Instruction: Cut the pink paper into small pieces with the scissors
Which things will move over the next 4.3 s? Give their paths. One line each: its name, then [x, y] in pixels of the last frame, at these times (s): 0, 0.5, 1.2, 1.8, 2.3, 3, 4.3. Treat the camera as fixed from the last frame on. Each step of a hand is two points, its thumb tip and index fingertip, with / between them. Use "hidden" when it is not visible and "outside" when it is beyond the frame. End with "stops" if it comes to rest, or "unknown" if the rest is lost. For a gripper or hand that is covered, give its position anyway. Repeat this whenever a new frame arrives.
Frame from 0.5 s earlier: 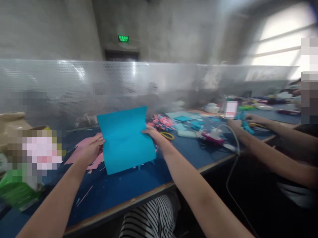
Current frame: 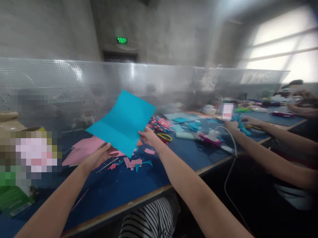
blue paper sheet: [123, 124] [117, 131] [112, 138] [118, 141] [118, 142] [118, 141] [119, 138]
left hand: [112, 143]/[118, 141] [102, 135]/[106, 132] [106, 139]/[105, 134] [113, 141]/[112, 133] [112, 140]/[112, 132] [112, 140]/[113, 133] [113, 141]/[115, 137]
right hand: [139, 132]/[138, 127] [132, 141]/[127, 136] unknown

